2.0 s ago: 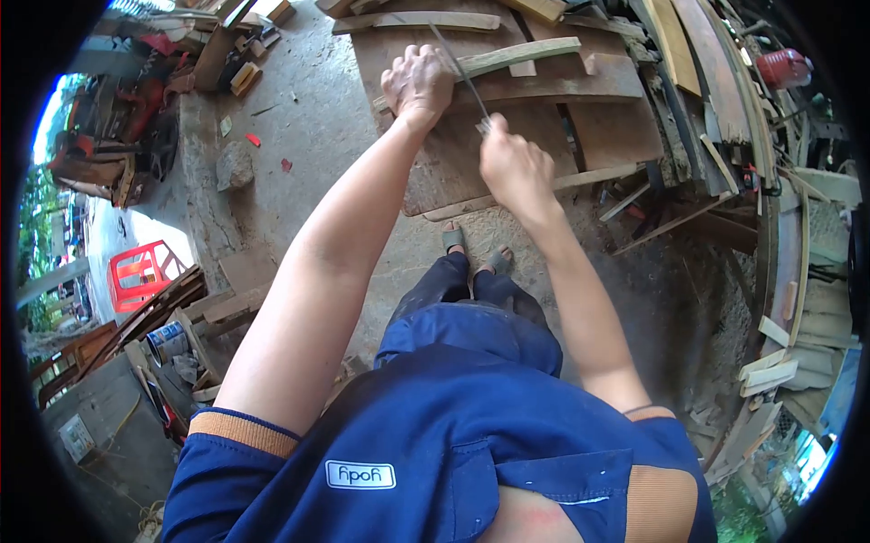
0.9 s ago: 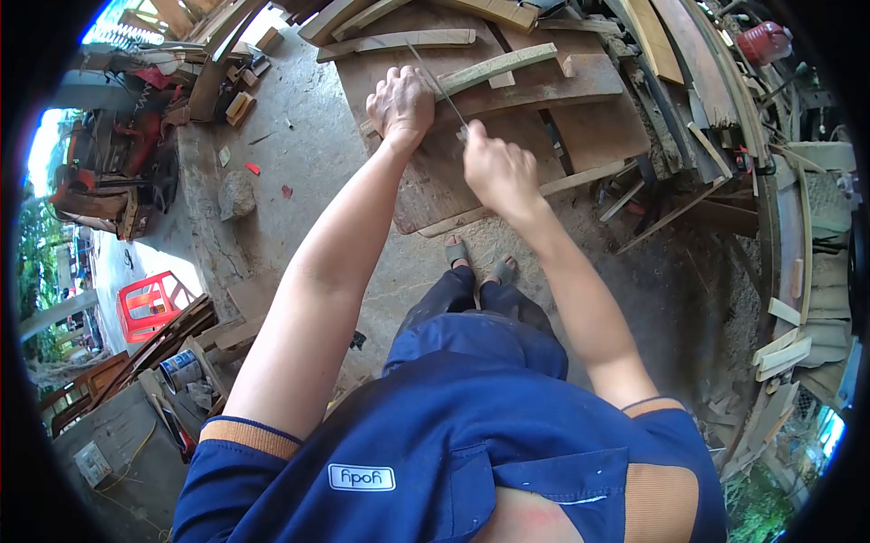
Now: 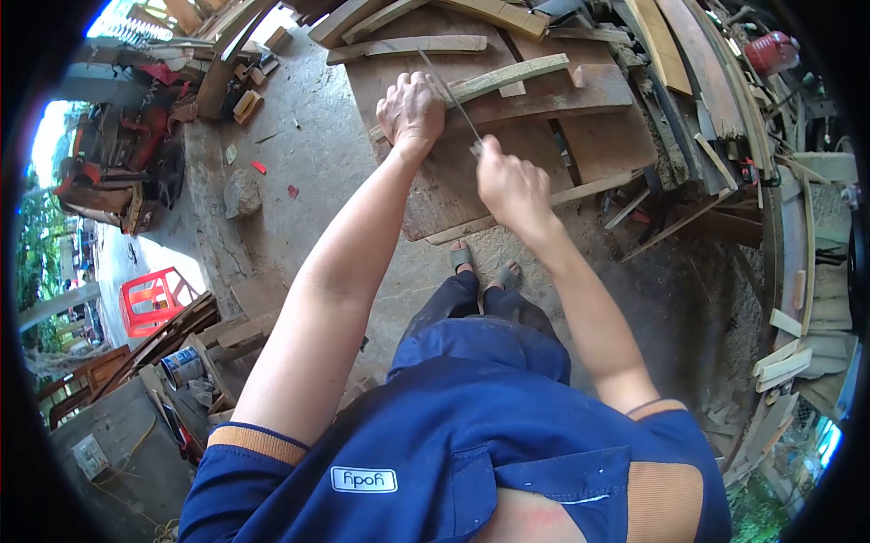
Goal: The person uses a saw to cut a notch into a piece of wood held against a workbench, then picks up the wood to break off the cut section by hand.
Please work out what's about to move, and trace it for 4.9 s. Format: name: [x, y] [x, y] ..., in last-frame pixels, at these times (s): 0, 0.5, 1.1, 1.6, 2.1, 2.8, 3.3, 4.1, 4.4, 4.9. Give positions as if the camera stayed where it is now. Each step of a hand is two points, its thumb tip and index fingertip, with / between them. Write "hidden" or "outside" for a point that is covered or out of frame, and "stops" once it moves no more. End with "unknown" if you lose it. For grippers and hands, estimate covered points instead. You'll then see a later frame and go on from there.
narrow hand saw: [461, 107] [466, 121] [450, 93] [451, 96] [450, 95] [441, 83] [561, 157] [605, 142] hidden hidden
curved pale wooden slat: [469, 90] [469, 93] [470, 92] [468, 88] [471, 90] [468, 92] [468, 92] [457, 104] stops
left hand: [427, 79]/[421, 87] [429, 81]/[422, 89] [432, 79]/[424, 88] [430, 78]/[422, 86] [430, 79]/[423, 86] [430, 79]/[423, 88] [429, 81]/[424, 88] [409, 142]/[399, 122] stops
right hand: [487, 158]/[491, 155] [488, 169]/[492, 171] [481, 144]/[485, 140] [481, 148]/[487, 146] [482, 144]/[485, 143] [469, 126]/[475, 126] [567, 228]/[572, 227] [586, 206]/[575, 213] unknown

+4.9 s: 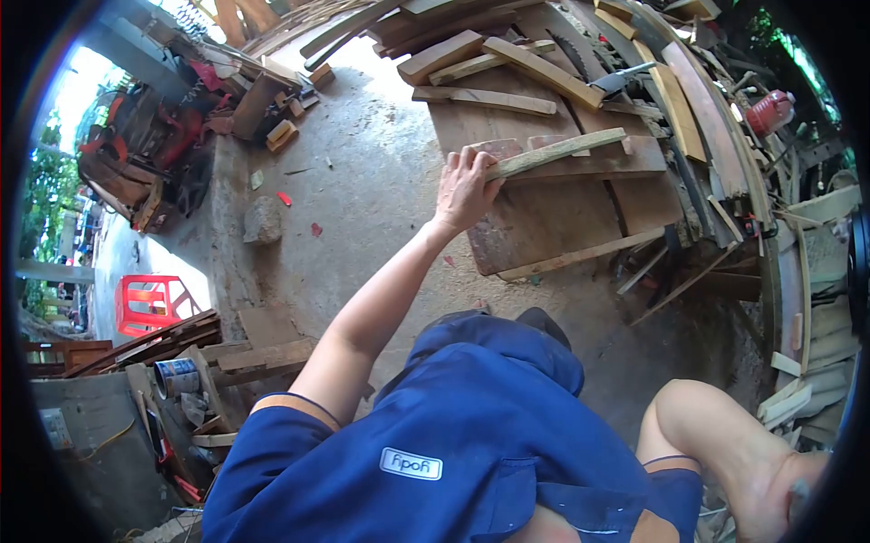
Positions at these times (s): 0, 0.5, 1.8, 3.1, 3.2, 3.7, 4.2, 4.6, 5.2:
narrow hand saw: hidden hidden hidden [507, 152] [507, 156] [506, 155] [508, 154] [509, 156] [491, 125]
left hand: [498, 179]/[492, 160] [498, 179]/[493, 161] [501, 173]/[496, 155] [495, 151]/[488, 149] [495, 149]/[488, 149] [487, 143]/[481, 151] [486, 132]/[480, 140] stops

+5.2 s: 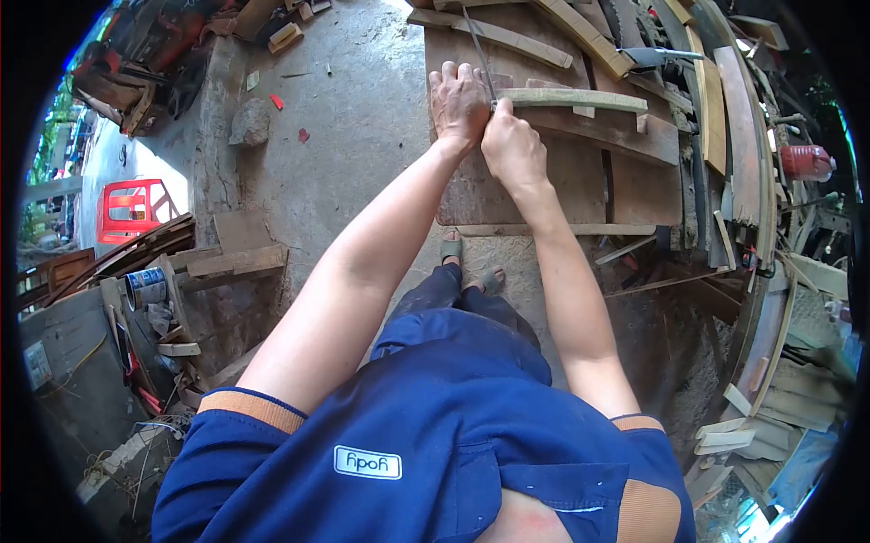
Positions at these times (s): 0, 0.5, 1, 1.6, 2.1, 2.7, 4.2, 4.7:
narrow hand saw: [484, 65] [495, 102] [498, 109] [660, 140] [669, 128] [668, 126] [650, 61] [653, 65]
left hand: [478, 71]/[471, 77] [478, 73]/[470, 78] [479, 73]/[469, 79] [474, 72]/[467, 78] [477, 70]/[470, 77] [500, 104]/[485, 74] [487, 103]/[485, 80] [484, 100]/[485, 77]
right hand: [500, 124]/[506, 122] [509, 160]/[513, 158] [511, 174]/[515, 170] [634, 182]/[629, 179] [648, 168]/[649, 165] [645, 161]/[649, 162] [640, 94]/[638, 97] [642, 98]/[640, 105]

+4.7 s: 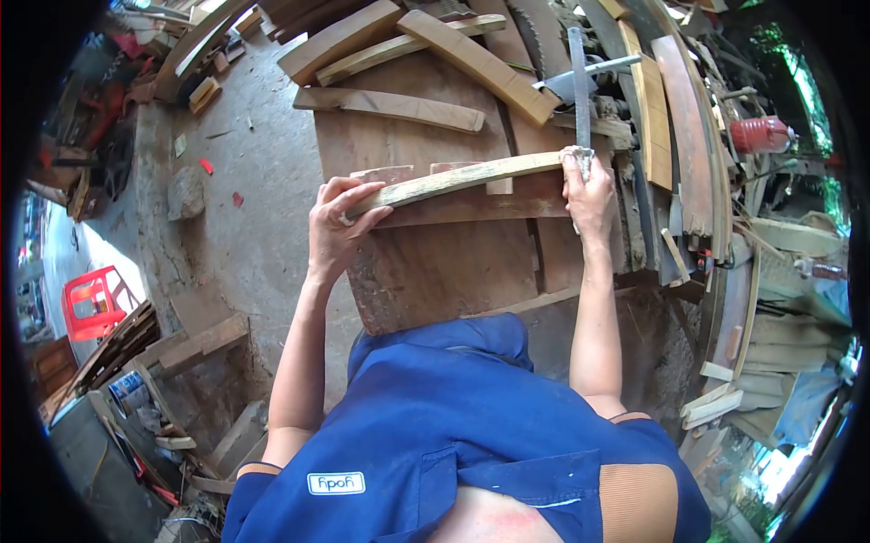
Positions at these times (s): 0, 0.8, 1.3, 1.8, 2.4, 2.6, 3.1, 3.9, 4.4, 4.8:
narrow hand saw: [582, 109] [581, 108] [608, 115] [601, 118] [608, 117] [608, 121] [628, 131] [422, 227] [430, 242] [438, 257]
curved pale wooden slat: [458, 178] [456, 179] [482, 190] [483, 185] [485, 185] [480, 202] [488, 201] [482, 208] [476, 193] [472, 200]
left hand: [383, 212]/[379, 184] [384, 214]/[379, 187] [389, 199]/[384, 189] [392, 217]/[386, 192] [412, 223]/[397, 173] [413, 245]/[395, 200] [422, 243]/[410, 223] [403, 223]/[393, 213] [392, 193]/[386, 194] [390, 197]/[388, 198]
right hand: [569, 156]/[567, 159] [568, 157]/[568, 160] [592, 157]/[580, 166] [582, 161]/[575, 171] [583, 159]/[580, 166] [582, 163]/[580, 163] [598, 166]/[586, 165] [457, 281]/[460, 275] [452, 281]/[456, 278] [458, 295]/[463, 295]

